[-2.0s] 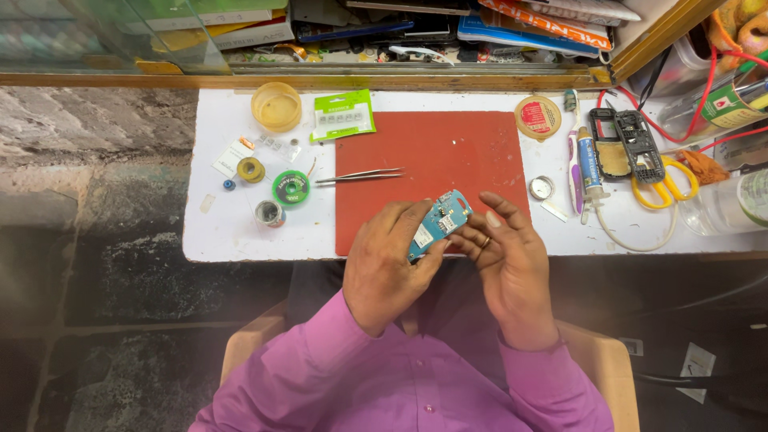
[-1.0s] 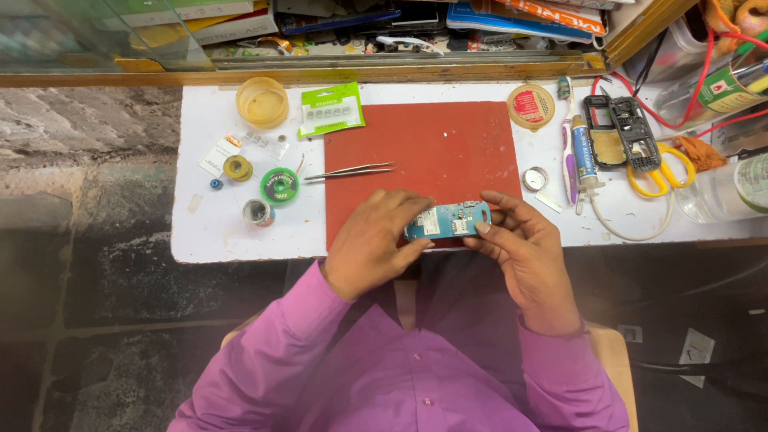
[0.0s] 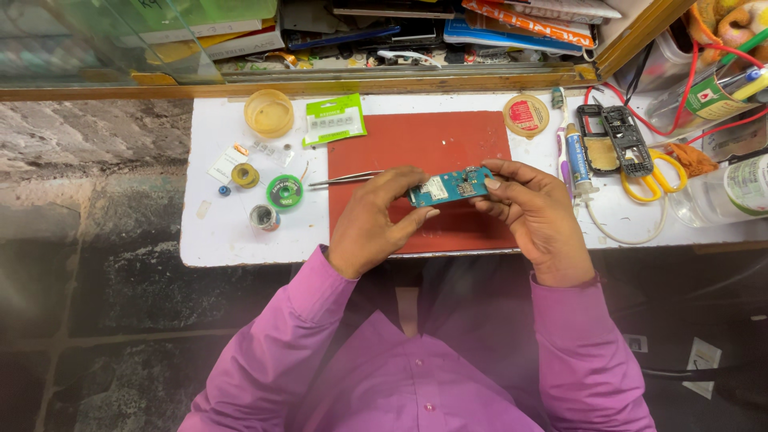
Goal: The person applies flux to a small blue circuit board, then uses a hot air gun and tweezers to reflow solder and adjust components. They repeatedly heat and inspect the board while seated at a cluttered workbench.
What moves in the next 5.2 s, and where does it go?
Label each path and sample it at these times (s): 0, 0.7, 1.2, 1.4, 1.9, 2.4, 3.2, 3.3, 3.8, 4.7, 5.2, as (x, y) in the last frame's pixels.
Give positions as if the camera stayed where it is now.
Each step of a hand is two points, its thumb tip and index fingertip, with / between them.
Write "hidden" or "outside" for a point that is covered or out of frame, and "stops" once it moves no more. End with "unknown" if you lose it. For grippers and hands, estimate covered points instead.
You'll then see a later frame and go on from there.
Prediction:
small blue circuit board: (451, 187) (446, 178) (450, 190) (447, 197) (433, 219) (434, 215) (437, 221) (434, 225) (431, 237) (429, 230) (437, 246)
left hand: (432, 213)/(424, 180) (428, 205)/(419, 171) (428, 217)/(425, 180) (420, 219)/(424, 186) (408, 225)/(423, 199) (404, 222)/(427, 194) (396, 207)/(432, 200) (393, 208)/(431, 202) (399, 219)/(439, 210) (404, 252)/(412, 202) (400, 252)/(402, 210)
right hand: (495, 181)/(486, 166) (506, 190)/(485, 179) (468, 227)/(437, 206) (462, 239)/(430, 216) (473, 267)/(449, 260) (481, 255)/(470, 257) (469, 255)/(454, 256) (462, 259)/(447, 261) (444, 277)/(429, 277) (454, 251)/(436, 253) (464, 270)/(447, 265)

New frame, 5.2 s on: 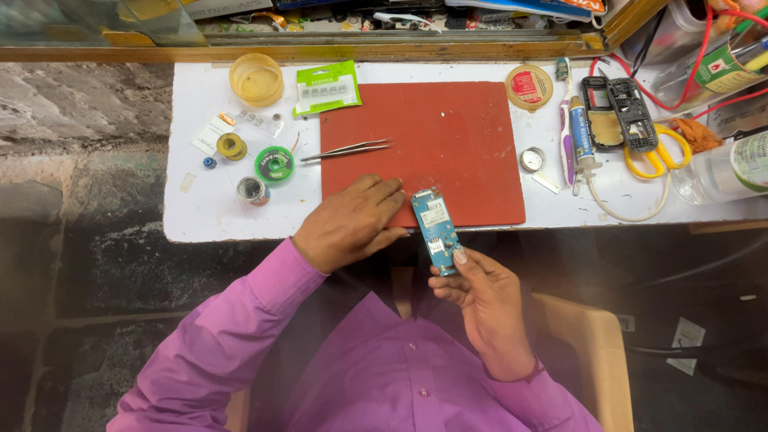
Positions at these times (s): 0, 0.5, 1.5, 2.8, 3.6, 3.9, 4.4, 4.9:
small blue circuit board: (437, 230) (449, 244) (455, 253) (435, 247) (437, 250) (432, 249) stops
left hand: (399, 236)/(401, 193) (404, 233)/(405, 204) (399, 224)/(416, 197) (398, 239)/(414, 213) (426, 264)/(425, 259) (428, 260)/(425, 269) (418, 259)/(415, 270) (420, 260)/(416, 273)
right hand: (464, 255)/(446, 250) (475, 270)/(458, 261) (479, 280)/(464, 271) (451, 256)/(436, 249) (459, 254)/(462, 244) (452, 251)/(450, 237) (443, 253)/(442, 238) (438, 251)/(438, 241)

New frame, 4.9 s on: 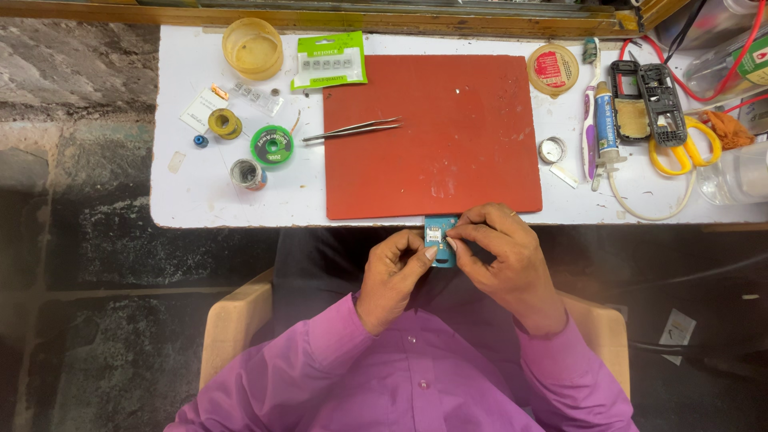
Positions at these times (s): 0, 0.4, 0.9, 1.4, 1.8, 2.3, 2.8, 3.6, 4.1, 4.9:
left hand: (432, 250)/(427, 262) (431, 250)/(426, 262) (432, 249)/(427, 263) (431, 249)/(428, 261) (431, 249)/(431, 253) (433, 250)/(436, 253) (432, 249)/(435, 253) (434, 249)/(435, 251) (434, 249)/(435, 252) (415, 249)/(427, 258)
right hand: (453, 242)/(455, 232) (457, 241)/(457, 230) (458, 238)/(459, 228) (453, 243)/(456, 232) (466, 241)/(464, 228) (455, 242)/(459, 234) (458, 243)/(453, 233) (463, 246)/(455, 230) (468, 244)/(457, 229) (615, 249)/(627, 245)

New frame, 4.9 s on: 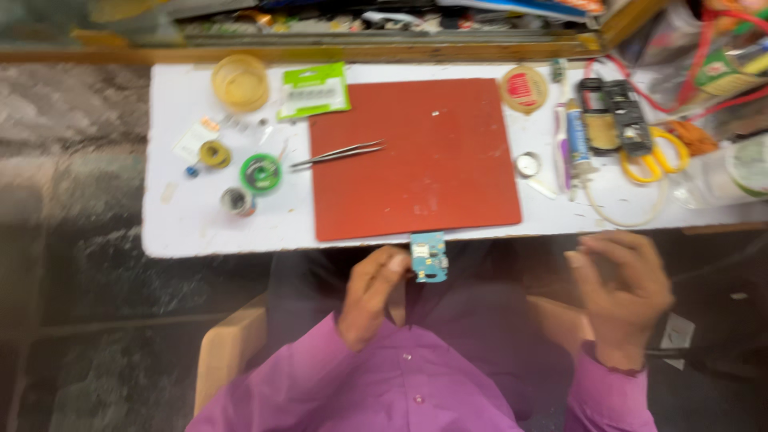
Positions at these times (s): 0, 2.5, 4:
left hand: (396, 265)/(409, 273) (414, 320)/(413, 315) outside

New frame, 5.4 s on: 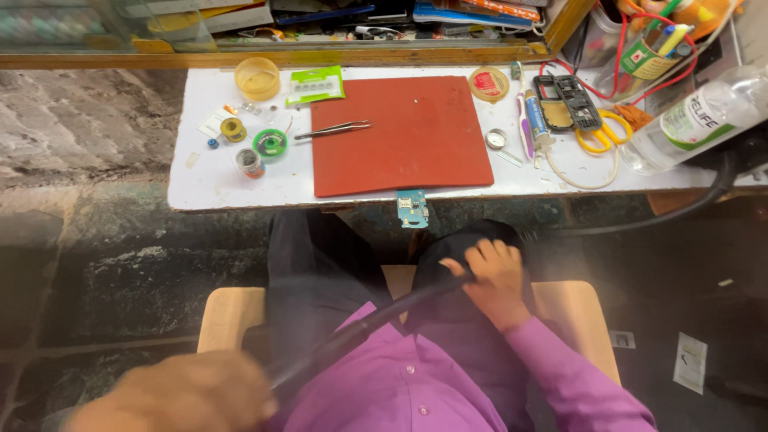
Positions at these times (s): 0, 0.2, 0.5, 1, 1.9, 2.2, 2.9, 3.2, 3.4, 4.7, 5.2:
black hot air gun with hose: (204, 406) (223, 341) (345, 290) (414, 264) (430, 254) (424, 252) (411, 249) stops
left hand: (200, 407)/(224, 425) (255, 379)/(258, 367) (390, 291)/(383, 282) (428, 278)/(429, 257) (433, 261)/(429, 243) (428, 266)/(427, 251) (411, 247)/(412, 234) (416, 257)/(413, 237) (414, 256)/(413, 239) (420, 260)/(416, 248) (417, 253)/(415, 247)
right hand: (451, 261)/(470, 261) (456, 229)/(465, 221) (460, 225)/(466, 208) (496, 256)/(500, 248) (442, 245)/(440, 210) (435, 245)/(433, 210) outside outside outside outside outside

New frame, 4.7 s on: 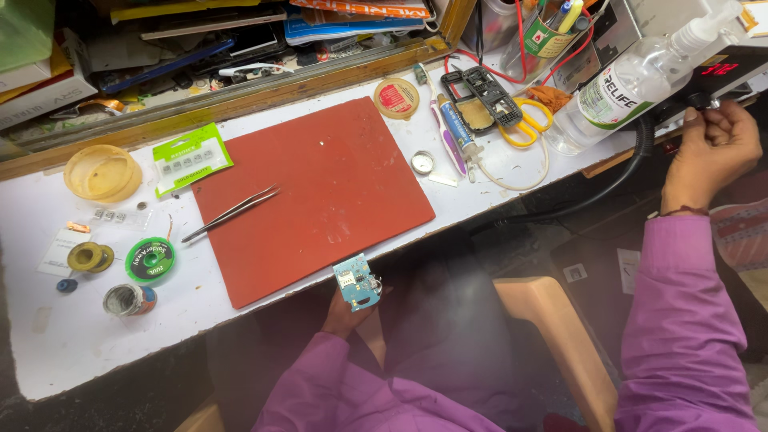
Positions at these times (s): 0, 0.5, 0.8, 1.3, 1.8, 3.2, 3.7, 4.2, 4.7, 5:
black hot air gun with hose: (373, 287) (374, 284) (374, 287) (375, 289) (381, 286) hidden (373, 281) (397, 270) hidden hidden
metal tweezers: (232, 212) (232, 212) (232, 212) (232, 212) (232, 212) (232, 212) (221, 213) (506, 214) (455, 290) (453, 289)
left hand: (385, 296)/(376, 283) (380, 289)/(375, 281) (381, 287)/(381, 284) (386, 292)/(382, 285) (387, 282)/(384, 271) (397, 284)/(391, 257) (392, 288)/(386, 272) (394, 289)/(382, 271) (368, 266)/(380, 259) (386, 285)/(379, 266)
right hand: (690, 117)/(720, 102) (693, 147)/(720, 135) (682, 130)/(702, 118) (661, 125)/(679, 102) (748, 18)/outside unknown

